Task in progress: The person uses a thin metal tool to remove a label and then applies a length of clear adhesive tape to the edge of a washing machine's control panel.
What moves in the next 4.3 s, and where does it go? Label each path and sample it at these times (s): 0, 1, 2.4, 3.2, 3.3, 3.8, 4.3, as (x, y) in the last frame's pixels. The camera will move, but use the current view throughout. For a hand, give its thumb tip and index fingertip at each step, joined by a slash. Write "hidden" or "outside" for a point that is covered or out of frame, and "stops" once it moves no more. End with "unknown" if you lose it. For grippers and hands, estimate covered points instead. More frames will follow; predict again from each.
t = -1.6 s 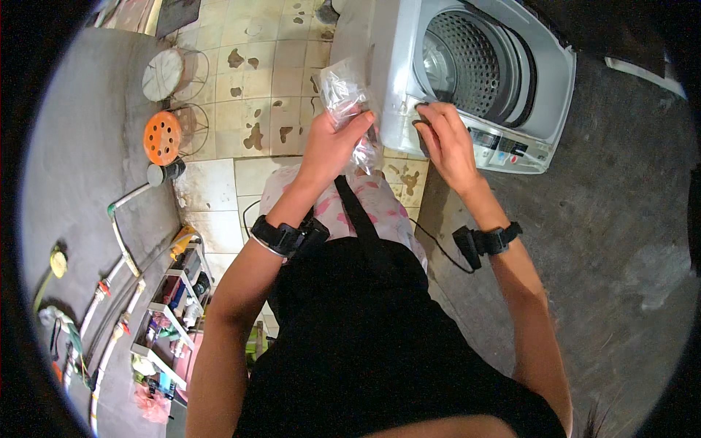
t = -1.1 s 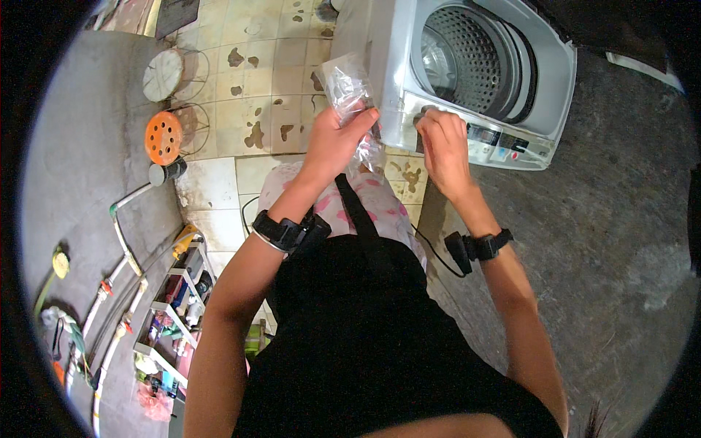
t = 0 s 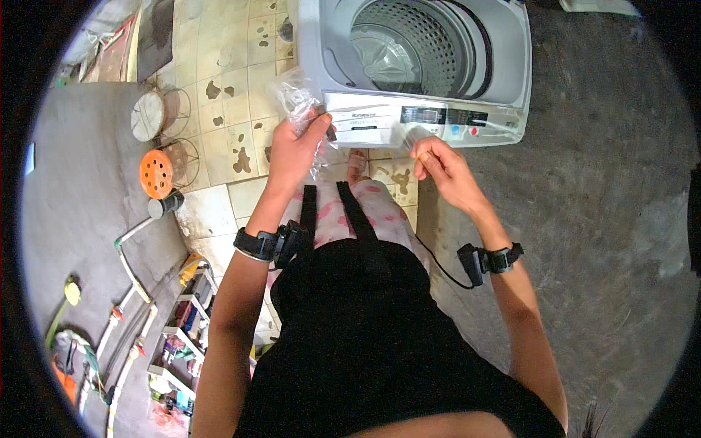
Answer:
crumpled clear plastic film: (299, 106) (333, 139) (299, 116) (108, 205) (51, 183) (461, 76) (506, 89)
thin metal blade: (410, 143) hidden hidden (505, 150) (510, 137) (501, 111) (494, 124)
left hand: (331, 118)/(331, 122) (352, 117)/(352, 123) (326, 114)/(324, 120) (94, 210)/(102, 197) (40, 205)/(52, 182) (477, 83)/(465, 81) (499, 111)/(502, 104)
right hand: (426, 158)/(422, 157) (597, 270)/(598, 264) (368, 127)/(384, 123) (498, 150)/(498, 146) (503, 137)/(504, 133) (505, 112)/(506, 106) (498, 120)/(503, 113)

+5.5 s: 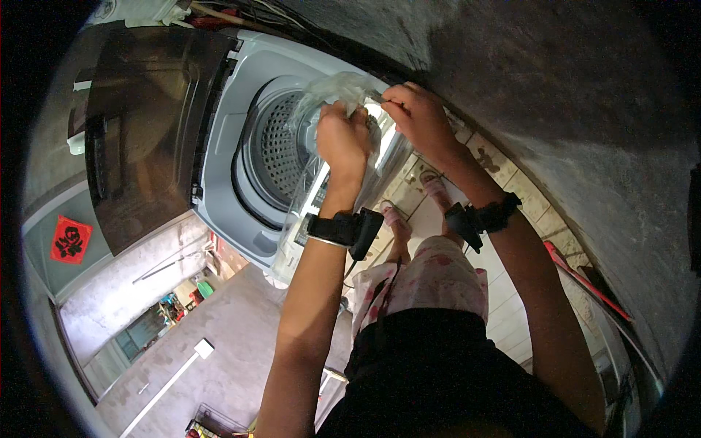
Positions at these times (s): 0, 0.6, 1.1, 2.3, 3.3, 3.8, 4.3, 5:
crumpled clear plastic film: (334, 96) (339, 100) (338, 112) (264, 338) (324, 121) (335, 102) (333, 96) (332, 87)
thin metal blade: (375, 97) (378, 104) (381, 101) (396, 144) (402, 122) (397, 95) (392, 82) (370, 80)
left hand: (364, 110)/(347, 115) (363, 116)/(357, 108) (361, 128)/(353, 120) (267, 358)/(268, 360) (333, 139)/(343, 143) (358, 127)/(357, 122) (355, 116)/(355, 112) (359, 101)/(358, 95)
right hand: (386, 103)/(388, 100) (388, 108)/(391, 108) (391, 111)/(393, 109) (401, 155)/(403, 150) (413, 134)/(414, 127) (408, 105)/(406, 100) (404, 91)/(403, 84) (383, 85)/(382, 79)

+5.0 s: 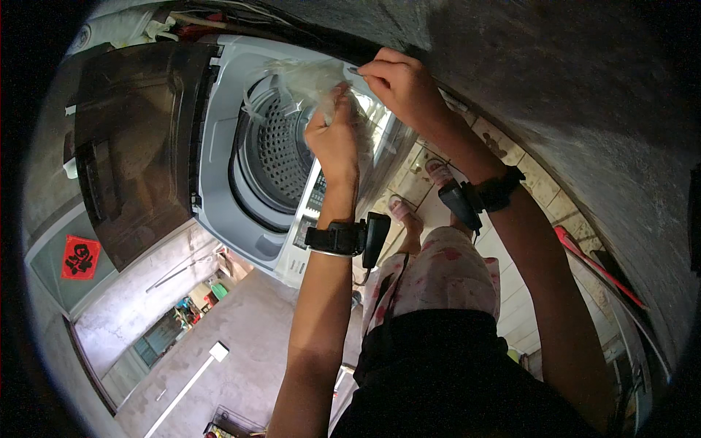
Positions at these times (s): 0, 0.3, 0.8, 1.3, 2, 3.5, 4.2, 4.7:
crumpled clear plastic film: (314, 83) (312, 80) (314, 76) (332, 79) (337, 78) (348, 67) (261, 159) (175, 214)
thin metal blade: (353, 71) (357, 75) (395, 96) (412, 105) (397, 107) (430, 107) (427, 121) (398, 119)
left hand: (343, 94)/(342, 88) (352, 93)/(348, 83) (349, 83)/(350, 89) (379, 106)/(364, 102) (372, 109)/(365, 105) (385, 107)/(369, 100) (277, 172)/(281, 173) (184, 232)/(192, 234)
right hand: (368, 75)/(366, 68) (372, 85)/(373, 79) (411, 108)/(405, 99) (422, 120)/(420, 111) (404, 117)/(403, 114) (440, 114)/(438, 112) (438, 120)/(436, 117) (406, 128)/(406, 125)

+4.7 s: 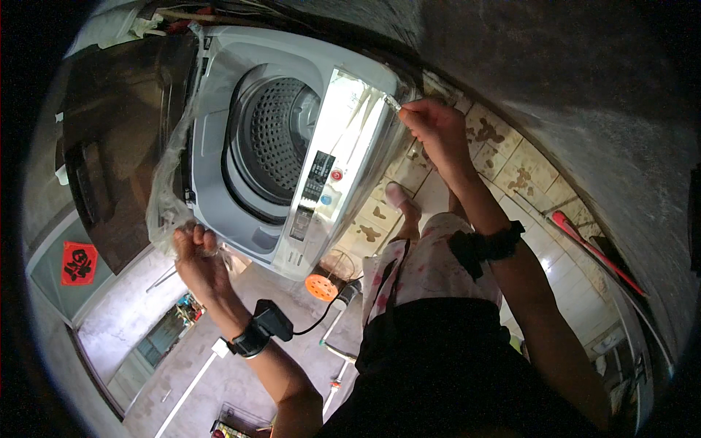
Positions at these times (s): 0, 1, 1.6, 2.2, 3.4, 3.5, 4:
crumpled clear plastic film: (166, 214) (131, 224) (317, 91) hidden hidden (324, 84) (326, 84)
thin metal blade: (393, 104) (392, 105) (387, 105) (391, 101) (394, 95) (392, 95) (388, 87)
left hand: (176, 232)/(185, 233) (142, 251)/(145, 237) (355, 117)/(336, 109) unknown
right hand: (402, 114)/(402, 110) (402, 113)/(403, 113) (397, 114)/(397, 113) (401, 112)/(403, 111) (403, 104)/(402, 104) (404, 104)/(403, 104) (399, 97)/(399, 98)

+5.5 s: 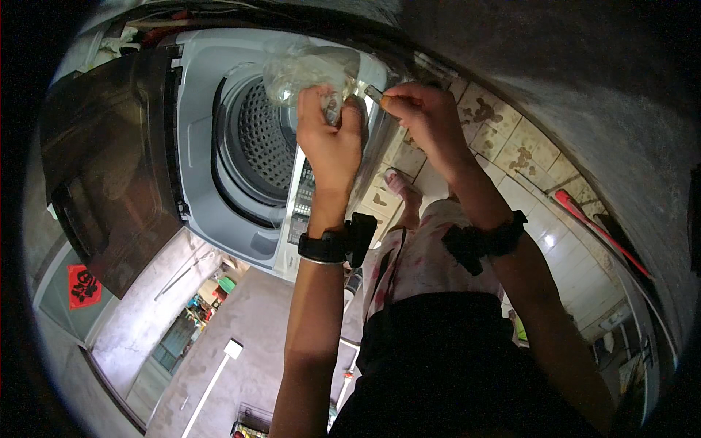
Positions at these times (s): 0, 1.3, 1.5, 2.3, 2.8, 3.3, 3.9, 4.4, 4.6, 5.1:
crumpled clear plastic film: (310, 74) (314, 69) (314, 68) (327, 59) (145, 225) (104, 358) (260, 207) (416, 180) (403, 196) (423, 171)
thin metal blade: (373, 94) (387, 80) (374, 79) (412, 83) (416, 97) (355, 100) (380, 236) (429, 224) (436, 223) (503, 208)
left hand: (349, 103)/(334, 93) (368, 93)/(341, 83) (367, 92)/(336, 83) (377, 83)/(358, 73) (154, 224)/(161, 221) (106, 400)/(119, 364) (169, 209)/(216, 240) (379, 154)/(407, 154) (363, 175)/(388, 182) (434, 143)/(429, 135)
right hand: (386, 101)/(386, 102) (398, 90)/(399, 93) (387, 87)/(388, 87) (422, 95)/(416, 94) (431, 103)/(423, 100) (370, 112)/(358, 111) (389, 255)/(380, 230) (427, 220)/(432, 211) (436, 223)/(436, 219) (513, 220)/(506, 218)

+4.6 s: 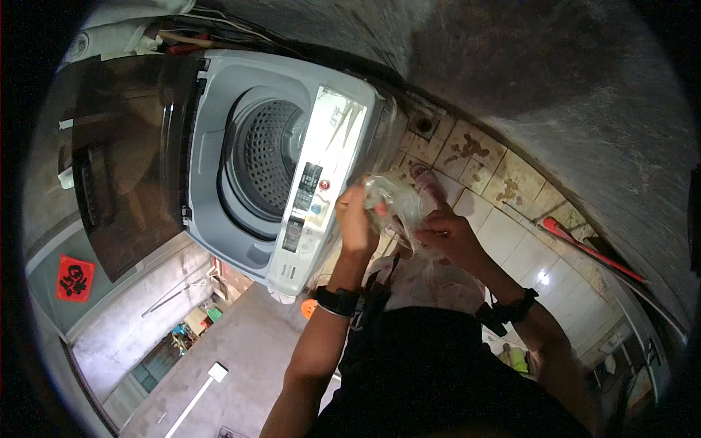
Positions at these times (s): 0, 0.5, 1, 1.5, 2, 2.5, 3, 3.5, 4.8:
crumpled clear plastic film: (391, 203) (408, 175) (368, 107) (370, 105) (370, 105) (370, 105) (359, 103) (340, 116) (332, 137)
thin metal blade: (422, 231) (484, 215) (466, 196) (462, 189) (455, 187) (456, 183) (454, 184) (455, 180) (425, 172)
left hand: (357, 179)/(378, 187) (417, 153)/(412, 144) (368, 104)/(360, 97) (368, 104)/(362, 94) (369, 99)/(362, 95) (362, 110)/(357, 98) (369, 107)/(354, 102) (337, 117)/(334, 114) (350, 129)/(337, 146)
right hand: (422, 231)/(422, 228) (494, 225)/(488, 225) (477, 202)/(471, 205) (472, 195)/(467, 203) (466, 194)/(460, 198) (467, 189)/(460, 192) (464, 188)/(457, 193) (466, 185)/(459, 190) (430, 160)/(420, 164)

